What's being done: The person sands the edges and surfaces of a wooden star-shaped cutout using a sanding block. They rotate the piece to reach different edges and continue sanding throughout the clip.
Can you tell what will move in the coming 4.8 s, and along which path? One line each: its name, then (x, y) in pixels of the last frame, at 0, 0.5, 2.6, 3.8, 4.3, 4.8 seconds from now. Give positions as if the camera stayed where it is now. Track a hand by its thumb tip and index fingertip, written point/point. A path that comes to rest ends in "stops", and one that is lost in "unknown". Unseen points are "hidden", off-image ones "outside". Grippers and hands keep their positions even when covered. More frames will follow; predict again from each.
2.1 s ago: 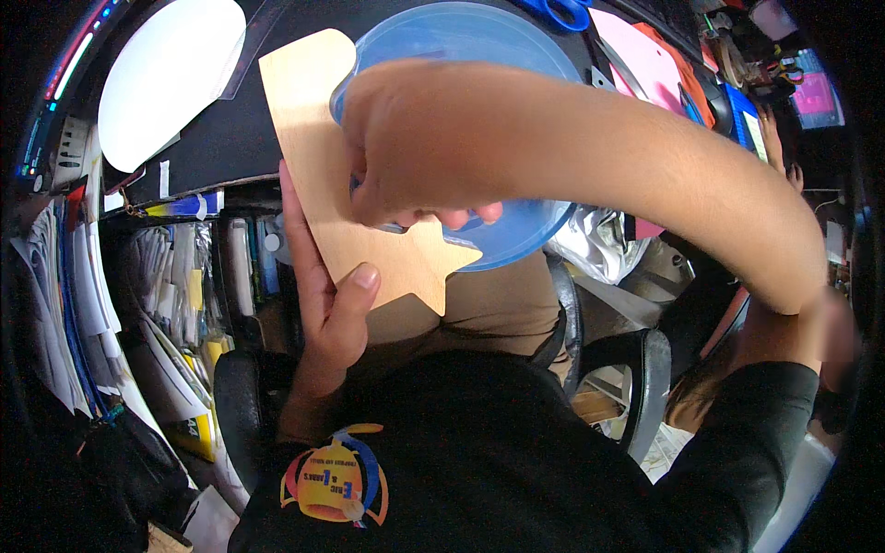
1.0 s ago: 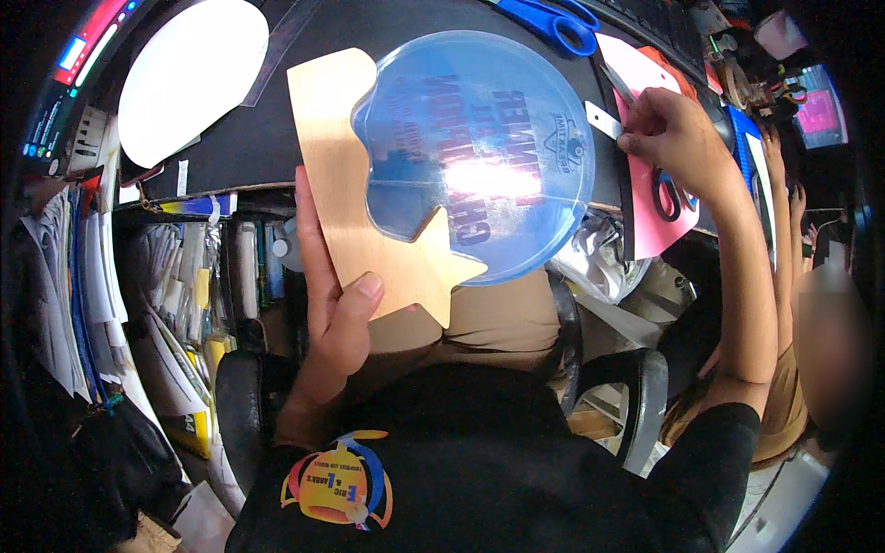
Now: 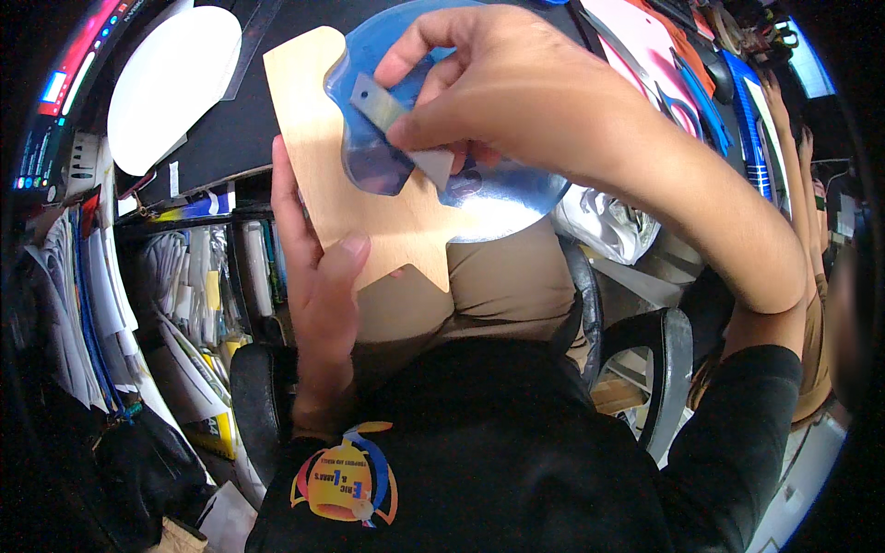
silver utility knife blade: (402, 130) (373, 109) (601, 36) (596, 52) stops
left hand: (354, 234)/(288, 141) (331, 210)/(288, 135) (290, 161)/(269, 105) (300, 153)/(288, 99) stops
right hand: (390, 141)/(392, 97) (377, 115)/(381, 114) (594, 27)/(605, 20) (419, 96)/(363, 115) (415, 104)/(367, 121) (417, 113)/(369, 135)

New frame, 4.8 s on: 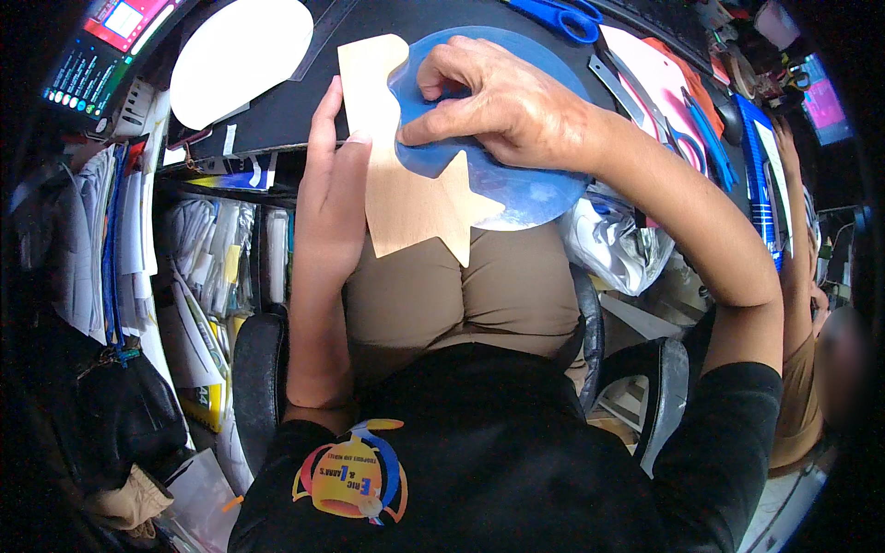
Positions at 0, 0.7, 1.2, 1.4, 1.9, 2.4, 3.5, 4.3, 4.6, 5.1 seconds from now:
blue acrylic disc trophy with wooden star base: (449, 141) (445, 136) (447, 135) (445, 128) (444, 127) (433, 133) (438, 133) (447, 134) stops
silver utility knife blade: (617, 87) (617, 87) (617, 87) (611, 84) (599, 78) (436, 133) (425, 120) (416, 136) (417, 140) (416, 153)
left hand: (358, 131)/(345, 88) (354, 130)/(343, 81) (351, 126)/(341, 80) (354, 124)/(343, 78) (346, 122)/(336, 76) (338, 119)/(335, 76) (340, 120)/(337, 81) (347, 118)/(343, 74) (351, 118)/(348, 74) (354, 117)/(346, 72)
right hand: (459, 121)/(417, 131) (452, 122)/(421, 109) (422, 180)/(420, 166) (522, 101)/(501, 79) (611, 94)/(616, 88) (436, 139)/(447, 128) (425, 121)/(436, 107) (456, 132)/(455, 119) (456, 138)/(448, 122) (442, 126)/(451, 107)

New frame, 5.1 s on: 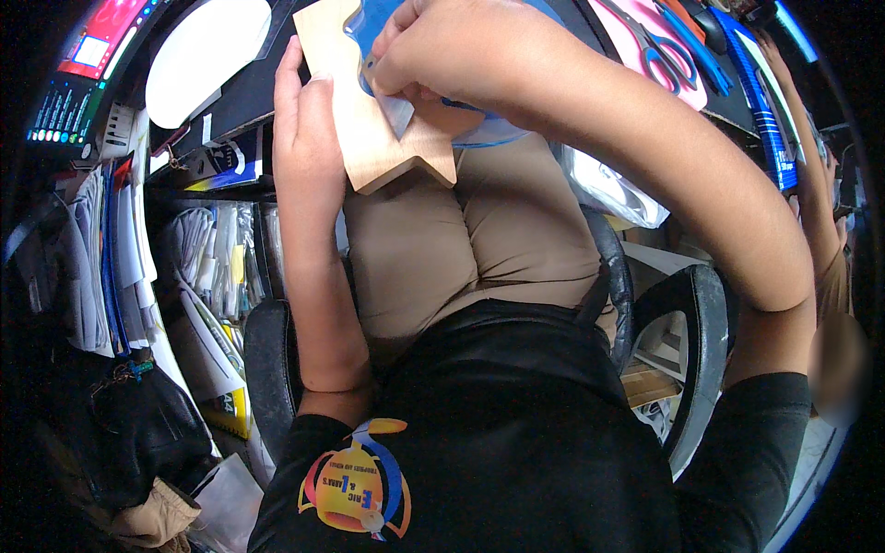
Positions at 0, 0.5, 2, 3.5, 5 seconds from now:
silver utility knife blade: (389, 98) (394, 101) (415, 111) (398, 131) (553, 75)
left hand: (317, 72)/(306, 40) (324, 77)/(309, 37) (311, 76)/(302, 46) (303, 84)/(289, 56) (342, 88)/(301, 71)
right hand: (411, 69)/(417, 50) (428, 91)/(412, 85) (460, 80)/(451, 75) (479, 90)/(454, 83) (533, 50)/(531, 48)

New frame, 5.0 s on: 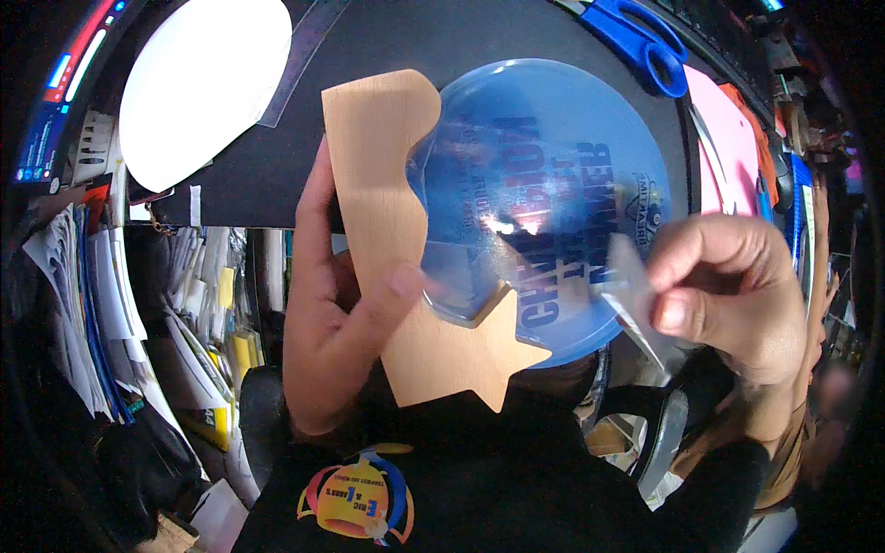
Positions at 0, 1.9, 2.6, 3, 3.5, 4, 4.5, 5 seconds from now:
blue acrylic disc trophy with wooden star base: (487, 224) (551, 289) (537, 226) (549, 226) (541, 215) stops
silver utility knife blade: (636, 307) (687, 347) (656, 265) (643, 223) (749, 240) (683, 207) (653, 190) (643, 176)
left hand: (391, 250)/(325, 147) (446, 401)/(529, 332) (598, 401)/(610, 344) (635, 390)/(641, 325) (625, 357)/(629, 326) (639, 347)/(645, 316) (648, 363)/(647, 299) (642, 372)/(644, 320)
right hand: (640, 317)/(636, 291) (698, 338)/(690, 339) (669, 303)/(677, 281) (649, 294)/(658, 245) (750, 269)/(757, 241) (684, 242)/(705, 205) (660, 280)/(674, 213) (646, 289)/(650, 192)

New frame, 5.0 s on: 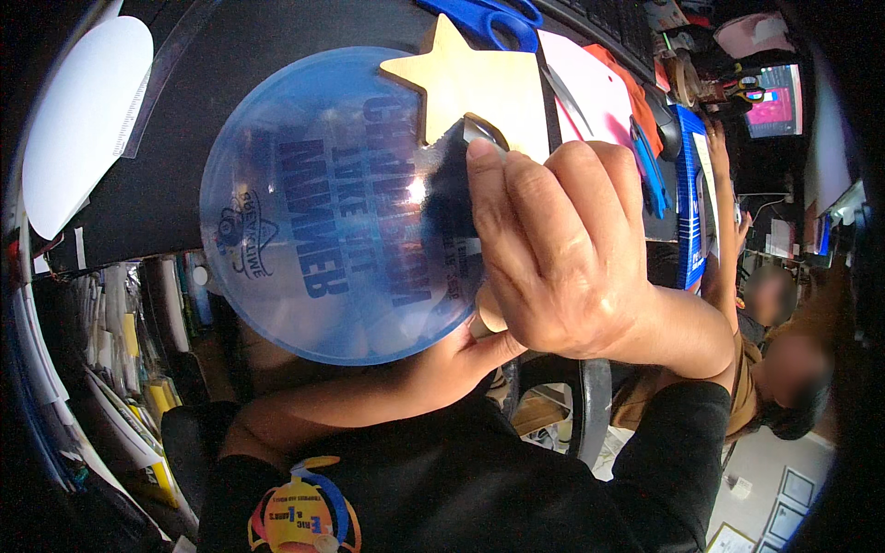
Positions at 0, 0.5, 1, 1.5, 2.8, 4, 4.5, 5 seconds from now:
blue acrylic disc trophy with wooden star base: (401, 200) (403, 201) (404, 199) (405, 200) (416, 197) (404, 207) (395, 162) (390, 157)
silver utility knife blade: (481, 138) (478, 136) (478, 135) (478, 136) (493, 142) (651, 199) (462, 103) (436, 90)
left hand: (537, 341)/(528, 289) (535, 344)/(527, 293) (538, 344)/(528, 292) (537, 345)/(526, 291) (539, 342)/(523, 271) (288, 293)/(346, 279) (283, 295)/(320, 262) (246, 181)/(213, 115)
right hand: (511, 254)/(486, 151) (508, 251)/(481, 145) (508, 233)/(480, 148) (495, 174)/(485, 165) (513, 241)/(486, 151) (640, 218)/(651, 218) (503, 180)/(480, 110) (484, 171)/(438, 95)

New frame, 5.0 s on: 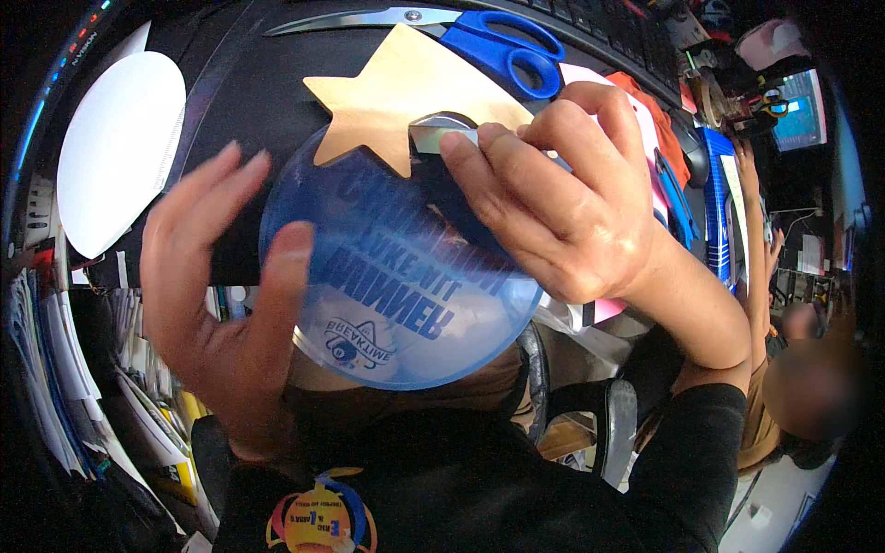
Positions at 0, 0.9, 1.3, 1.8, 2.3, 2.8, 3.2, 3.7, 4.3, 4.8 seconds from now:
blue acrylic disc trophy with wooden star base: (415, 207) (420, 210) (419, 209) (419, 208) (417, 211) (419, 210) (420, 210) (434, 202) stops
silver utility knife blade: (456, 141) (460, 141) (465, 143) (472, 140) (483, 140) (476, 139) (475, 134) (480, 141) (473, 126) (470, 123)
left hand: (282, 229)/(247, 169) (347, 173)/(359, 63) (348, 175)/(357, 63) (352, 175)/(360, 68) (368, 173)/(380, 56) (369, 168)/(384, 59) (385, 167)/(381, 57) (398, 173)/(346, 92) (386, 165)/(337, 93) (387, 156)/(348, 81)
right hand: (505, 217)/(456, 149) (500, 201)/(450, 150) (500, 203)/(455, 157) (503, 185)/(453, 147) (493, 172)/(476, 150) (497, 181)/(483, 149) (516, 205)/(481, 148) (520, 218)/(473, 141) (513, 216)/(460, 138) (519, 209)/(457, 136)

